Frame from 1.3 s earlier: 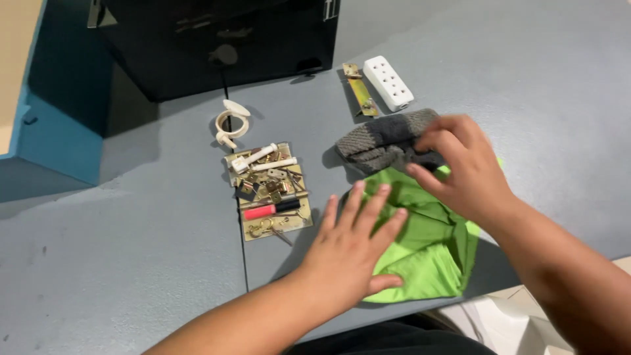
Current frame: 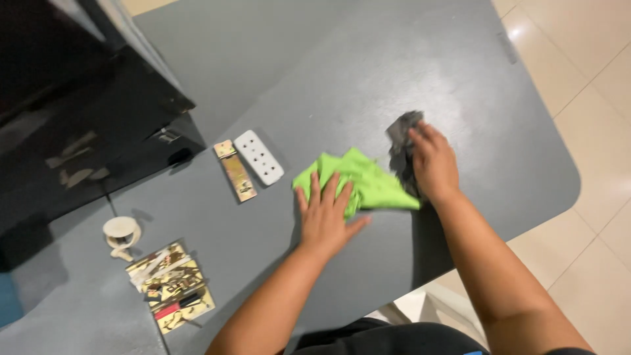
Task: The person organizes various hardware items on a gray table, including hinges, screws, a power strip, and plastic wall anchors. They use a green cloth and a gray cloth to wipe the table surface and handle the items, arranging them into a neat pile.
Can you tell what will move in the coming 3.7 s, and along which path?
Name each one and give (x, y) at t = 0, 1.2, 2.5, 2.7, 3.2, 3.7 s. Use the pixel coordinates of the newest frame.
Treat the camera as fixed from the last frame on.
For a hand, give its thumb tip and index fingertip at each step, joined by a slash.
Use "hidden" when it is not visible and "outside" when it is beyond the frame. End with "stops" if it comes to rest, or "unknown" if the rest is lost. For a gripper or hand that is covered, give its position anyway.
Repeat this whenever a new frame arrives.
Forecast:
bright green cloth: (350, 182) (302, 170) (329, 70) (417, 107) (377, 148) (376, 184)
dark gray cloth: (407, 153) (492, 139) (517, 111) (452, 114) (413, 153) (404, 171)
left hand: (371, 219)/(349, 183) (320, 185)/(305, 166) (342, 85)/(341, 64) (424, 120)/(431, 111) (387, 172)/(391, 149) (391, 205)/(385, 184)
right hand: (409, 152)/(400, 134) (492, 143)/(488, 116) (516, 118)/(527, 88) (456, 122)/(458, 92) (406, 167)/(407, 145) (414, 184)/(403, 163)

